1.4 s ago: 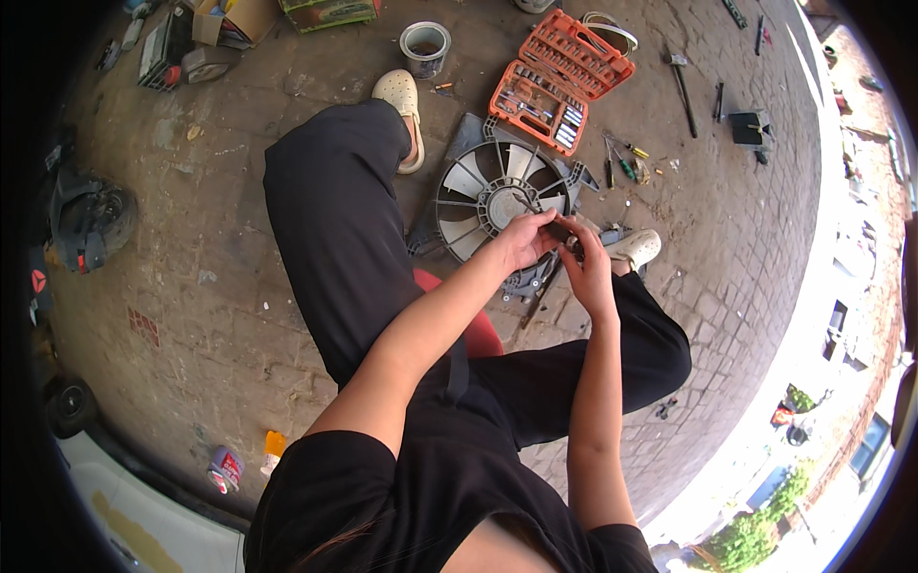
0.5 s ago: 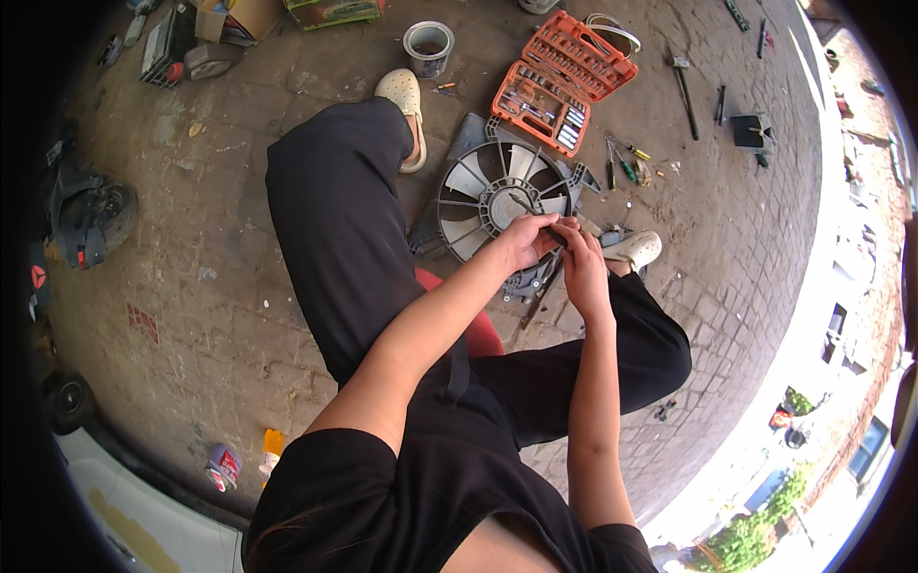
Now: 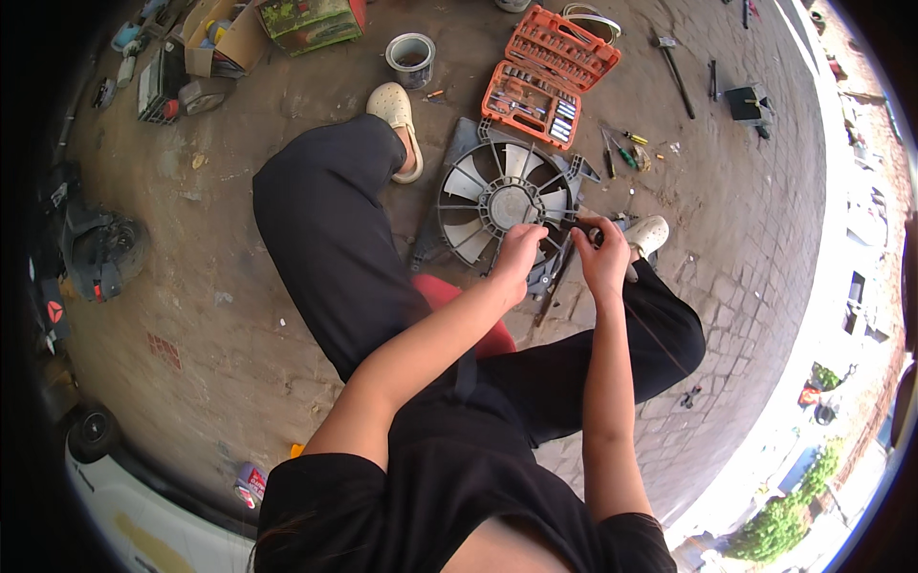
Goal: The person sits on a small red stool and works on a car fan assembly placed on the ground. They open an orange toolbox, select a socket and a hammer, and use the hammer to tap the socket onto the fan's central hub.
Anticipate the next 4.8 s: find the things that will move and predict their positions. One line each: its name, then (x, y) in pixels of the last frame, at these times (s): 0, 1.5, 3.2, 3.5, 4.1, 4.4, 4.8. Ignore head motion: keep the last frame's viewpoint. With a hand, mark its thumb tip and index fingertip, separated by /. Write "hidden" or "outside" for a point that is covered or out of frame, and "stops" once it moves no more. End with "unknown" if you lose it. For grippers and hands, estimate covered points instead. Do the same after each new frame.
ratchet wrench with black socket: (598, 238) (593, 234) (567, 223) (566, 225) (571, 222) (563, 226) (556, 218)
left hand: (545, 227)/(548, 231) outside (409, 137)/(408, 193) (411, 137)/(409, 193) (539, 198)/(543, 177) (550, 237)/(556, 221) (544, 223)/(542, 210)
right hand: (574, 231)/(584, 222) (574, 224)/(589, 231) (546, 222)/(566, 225) (547, 224)/(563, 220) (564, 229)/(569, 222) stops

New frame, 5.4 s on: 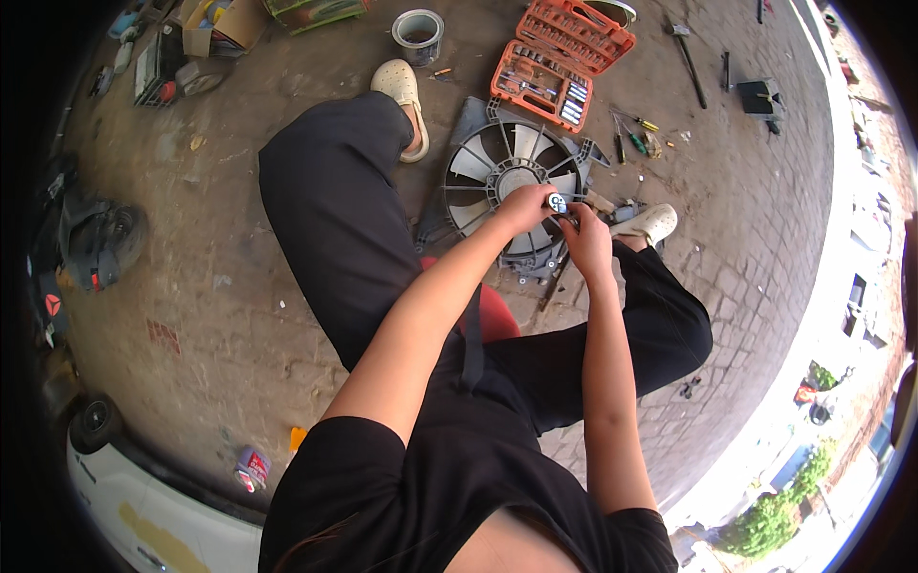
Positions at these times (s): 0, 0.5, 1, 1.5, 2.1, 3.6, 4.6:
ratchet wrench with black socket: (567, 213) (558, 224) (564, 213) (560, 215) (571, 212) (578, 190) (592, 190)
left hand: (551, 212)/(553, 200) (545, 216)/(552, 206) (551, 219)/(553, 207) (548, 215)/(557, 207) (542, 214)/(547, 196) (530, 215)/(533, 208) (560, 187)/(575, 196)
right hand: (562, 222)/(571, 211) (554, 216)/(556, 216) (571, 222)/(571, 212) (564, 222)/(566, 212) (562, 212)/(573, 203) (570, 189)/(579, 182) (576, 197)/(571, 184)

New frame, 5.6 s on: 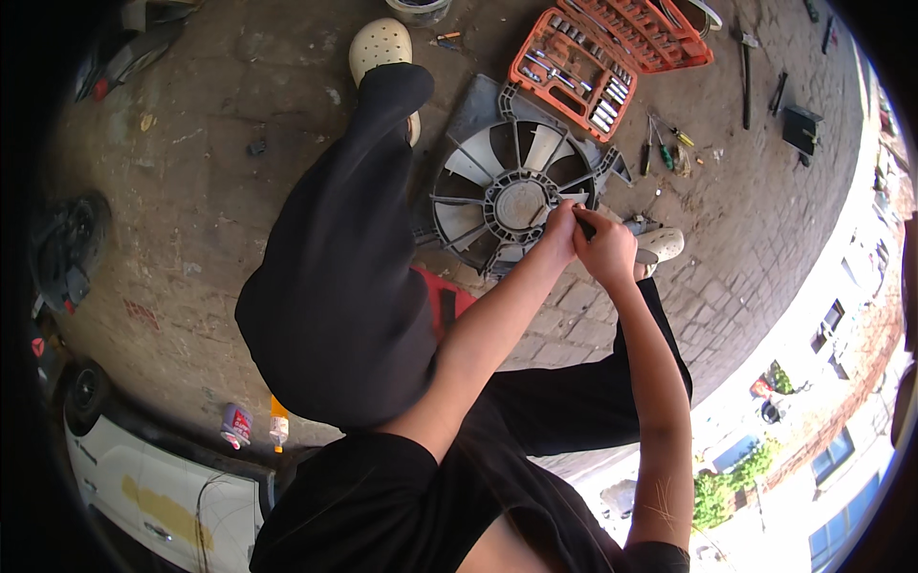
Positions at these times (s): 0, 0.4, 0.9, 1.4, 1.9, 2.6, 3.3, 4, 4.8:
ratchet wrench with black socket: (590, 231) (589, 231) (599, 242) (619, 240) (604, 256) (599, 265) (612, 248) (604, 251) (605, 244)
left hand: (576, 200)/(578, 208) (574, 203)/(583, 209) (578, 208)/(589, 223) (565, 199)/(585, 214) (558, 199)/(572, 219) (561, 197)/(570, 221) (555, 193)/(571, 218) stops
right hand: (577, 227)/(579, 213) (575, 222)/(580, 209) (588, 225)/(588, 216) (598, 249)/(590, 221) (581, 252)/(584, 221) (580, 263)/(589, 239) (582, 250)/(597, 240) (583, 241)/(595, 238) (582, 236)/(594, 225)

